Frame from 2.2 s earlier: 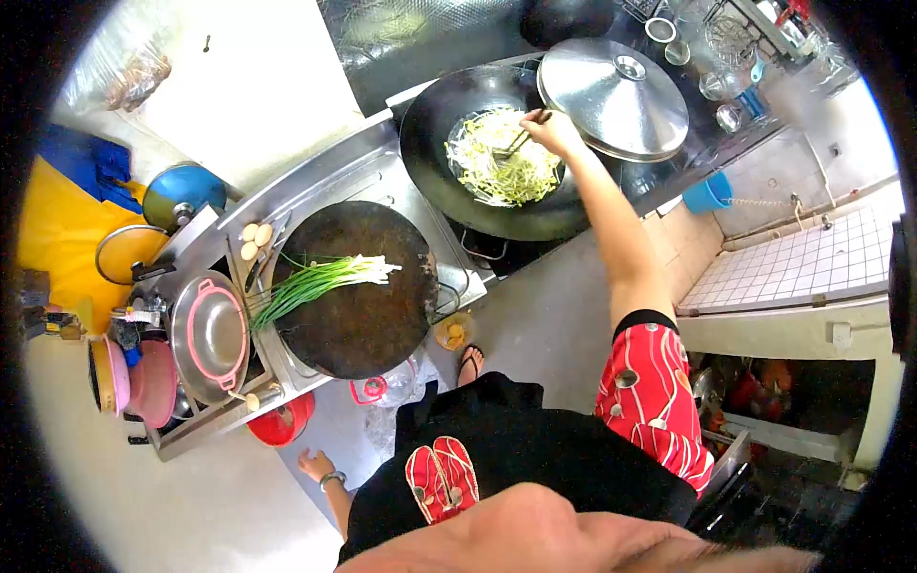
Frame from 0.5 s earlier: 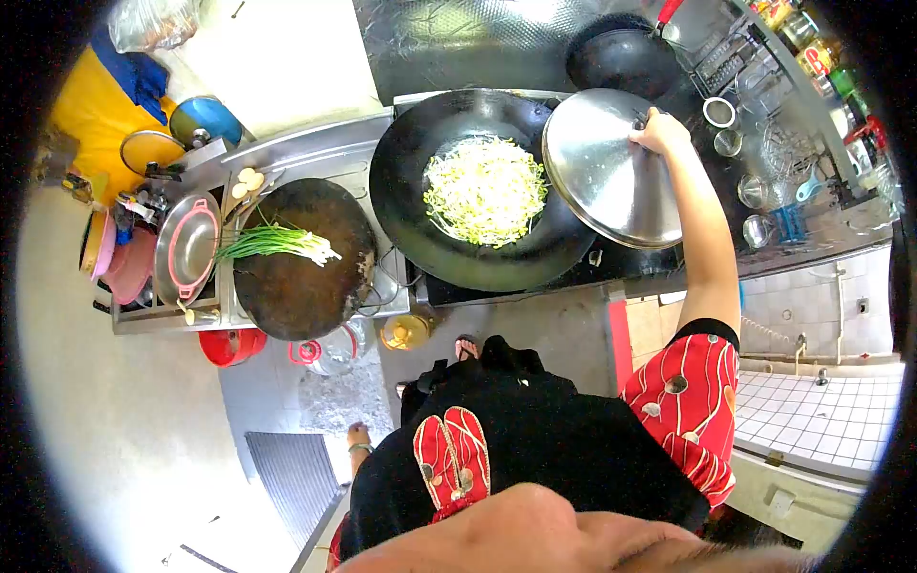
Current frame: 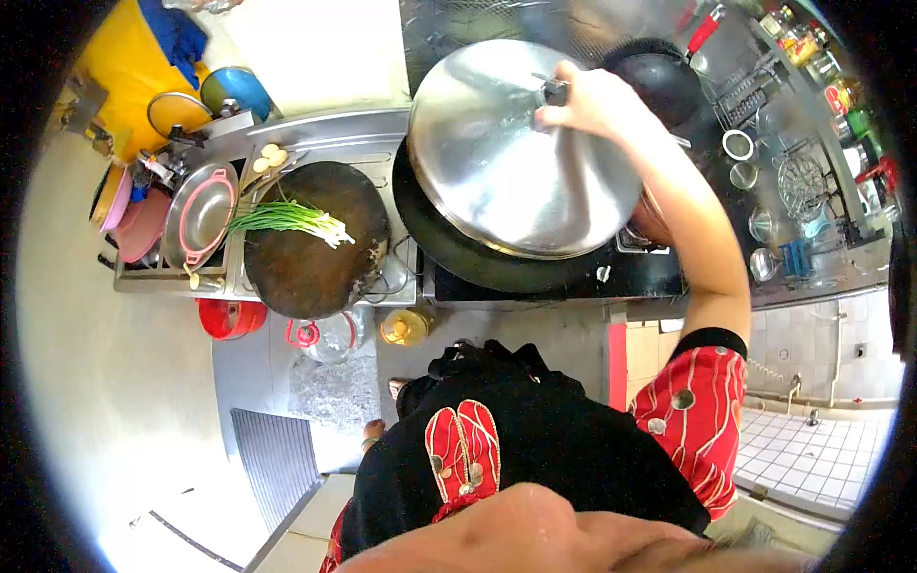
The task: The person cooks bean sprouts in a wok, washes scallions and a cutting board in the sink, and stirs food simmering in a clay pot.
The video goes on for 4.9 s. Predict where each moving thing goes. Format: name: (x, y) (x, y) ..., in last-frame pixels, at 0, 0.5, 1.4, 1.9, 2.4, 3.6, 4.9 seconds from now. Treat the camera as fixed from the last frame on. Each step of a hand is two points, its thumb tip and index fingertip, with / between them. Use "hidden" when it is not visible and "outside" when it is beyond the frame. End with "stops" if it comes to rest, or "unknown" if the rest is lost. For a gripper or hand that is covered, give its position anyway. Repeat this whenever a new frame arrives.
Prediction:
dark chopsticks: hidden hidden (658, 371) (695, 383) (682, 406) (711, 204) (704, 192)
large steel wok lid: (521, 149) (500, 185) (533, 183) stops
brown clay pot lid: hidden (679, 192) (679, 192) (679, 192) (685, 197) (434, 428) (455, 415)
left hand: (382, 421)/(380, 420) (381, 429)/(380, 429) (456, 351)/(456, 341) (712, 235)/(707, 231) (693, 176)/(691, 163) (465, 434)/(442, 409) (490, 415)/(471, 391)
right hand: (546, 115)/(567, 78) (512, 167)/(523, 135) (686, 347)/(681, 352) (696, 381)/(693, 385) (684, 406)/(679, 412) (713, 204)/(710, 202) (698, 189)/(694, 190)

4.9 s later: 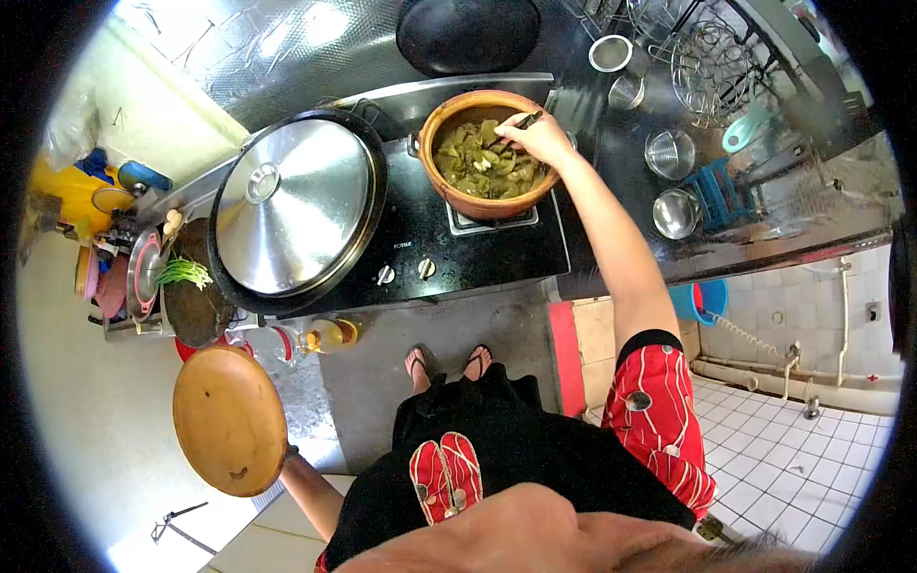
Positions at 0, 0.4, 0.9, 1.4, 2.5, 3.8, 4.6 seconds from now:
dark chopsticks: (516, 130) (512, 148) (479, 154) (467, 143) (499, 146) (535, 115) (589, 376)
brown clay pot lid: (229, 420) (236, 415) (241, 414) (245, 406) (248, 399) (244, 392) (508, 135)
left hand: (236, 422)/(238, 402) (243, 422)/(244, 402) (248, 419)/(250, 401) (251, 415)/(253, 397) (253, 408)/(257, 390) (247, 401)/(254, 384) (503, 105)/(485, 81)
right hand: (499, 130)/(502, 133) (496, 146)/(505, 150) (472, 150)/(477, 149) (453, 138)/(463, 143) (495, 137)/(498, 144) (526, 94)/(534, 102) (583, 383)/(589, 380)

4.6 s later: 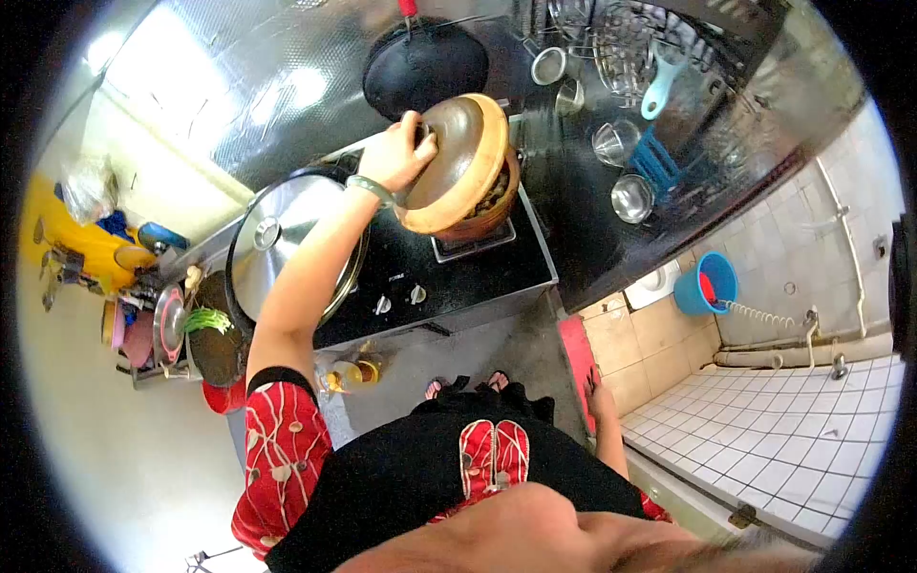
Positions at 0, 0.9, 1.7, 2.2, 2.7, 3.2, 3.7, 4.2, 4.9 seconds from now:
dark chopsticks: (592, 378) (612, 419) (608, 416) (606, 384) (579, 397) (426, 323) (391, 304) (395, 303) (393, 312)
brown clay pot lid: (451, 160) (464, 174) (453, 173) stops
left hand: (433, 137)/(419, 120) (468, 155)/(454, 136) (429, 235)/(415, 221) (414, 298)/(412, 296) (415, 370)/(406, 353) (382, 511)/(379, 511) (422, 539)/(423, 538) (408, 539)/(408, 537) (412, 539)/(412, 538)
right hand: (587, 386)/(593, 383) (605, 419)/(604, 425) (595, 420)/(598, 423) (596, 387)/(596, 399) (572, 401)/(577, 413) (433, 321)/(444, 312) (400, 302)/(420, 292) (404, 299)/(421, 292) (403, 307)/(417, 286)

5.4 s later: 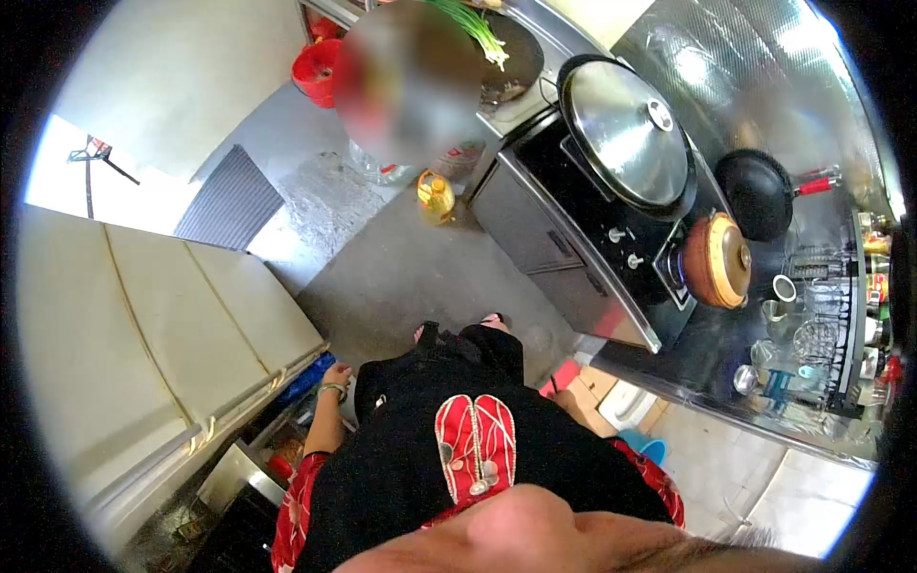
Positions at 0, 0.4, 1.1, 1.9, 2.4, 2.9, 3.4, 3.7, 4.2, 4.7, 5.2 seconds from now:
dark chopsticks: (553, 385) (544, 314) (452, 53) (459, 74) stops
left hand: (349, 368)/(347, 367) (353, 323)/(349, 321) (311, 275)/(310, 277) (216, 190)/(217, 195) (190, 208)/(194, 215) (120, 235)/(122, 238) (118, 274)/(121, 276) (101, 275)/(103, 277) (75, 269)/(76, 271) (77, 189)/(79, 188) (82, 217)/(84, 219)
right hand: (548, 380)/(550, 388) (539, 320)/(543, 325) (451, 49)/(454, 40) (306, 34)/(311, 30) (215, 70)/(220, 69) (145, 144)/(150, 142) (102, 196)/(106, 194) (81, 202)/(84, 200) (97, 169)/(100, 171) (96, 200)/(97, 205) (106, 199)/(106, 202)

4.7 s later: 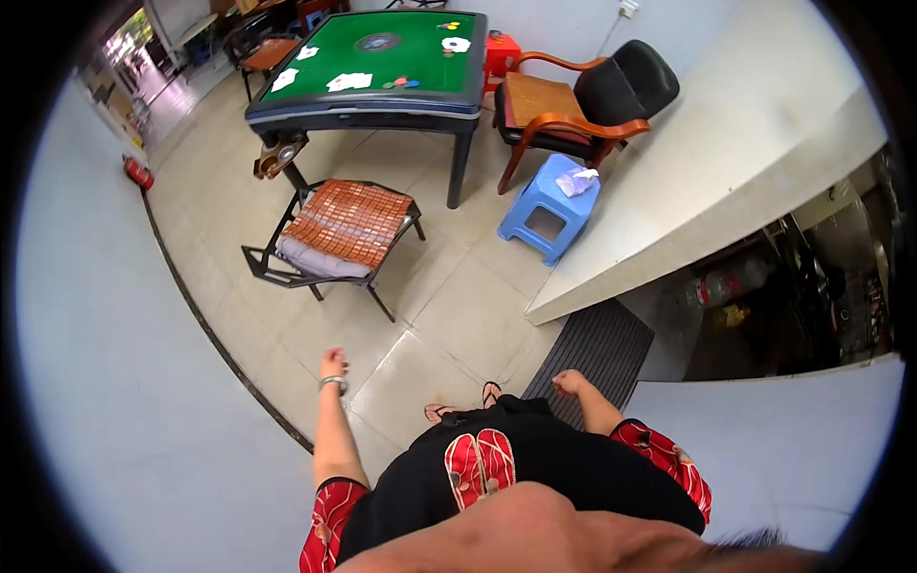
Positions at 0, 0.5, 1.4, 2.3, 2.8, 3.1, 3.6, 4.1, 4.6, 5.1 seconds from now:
left hand: (342, 354)/(342, 352) (400, 413)/(396, 414) (518, 307)/(512, 306) (644, 286)/(638, 285) (716, 258)/(710, 257) (715, 268)/(710, 267) (753, 291)/(749, 291) (774, 323)/(771, 322) (787, 352)/(784, 351) (789, 336)/(787, 335)
right hand: (551, 378)/(553, 384) (586, 370)/(584, 374) (578, 456)/(572, 463) (667, 394)/(666, 396) (725, 349)/(722, 350) (732, 361)/(732, 362) (753, 374)/(751, 373) (753, 396)/(753, 393) (784, 418)/(781, 418) (779, 407)/(779, 406)

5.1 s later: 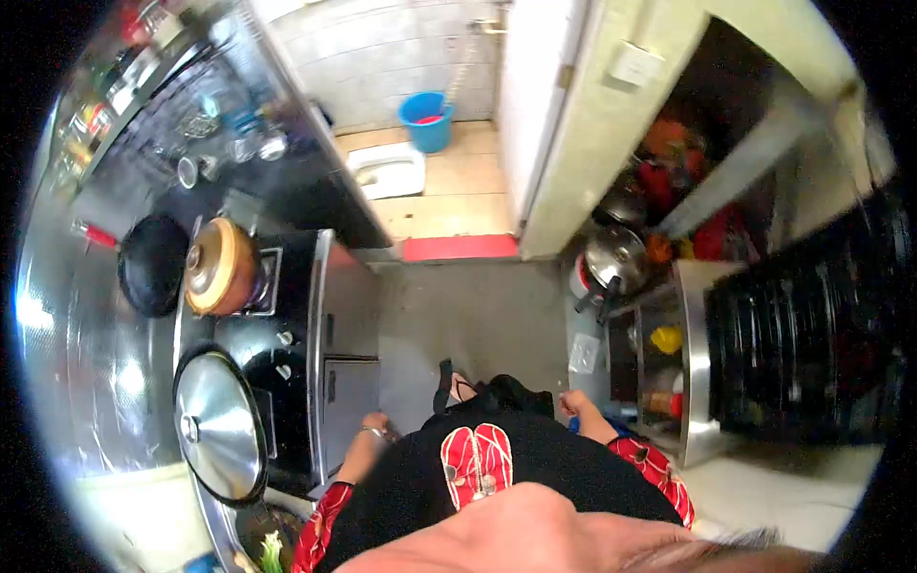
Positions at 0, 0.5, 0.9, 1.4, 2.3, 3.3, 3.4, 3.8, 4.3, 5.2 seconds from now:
left hand: (392, 416)/(392, 418) (399, 416)/(399, 418) (427, 408)/(426, 408) (433, 415)/(430, 416) (472, 469)/(471, 467) (478, 482)/(478, 481) stops
right hand: (559, 391)/(560, 400) (498, 292)/(502, 293) (481, 241)/(486, 243) (451, 256)/(456, 259) (421, 313)/(428, 313) (435, 341)/(439, 338) (431, 339)/(435, 337) (429, 335)/(431, 333) (425, 343)/(430, 340) (428, 345)/(436, 341)

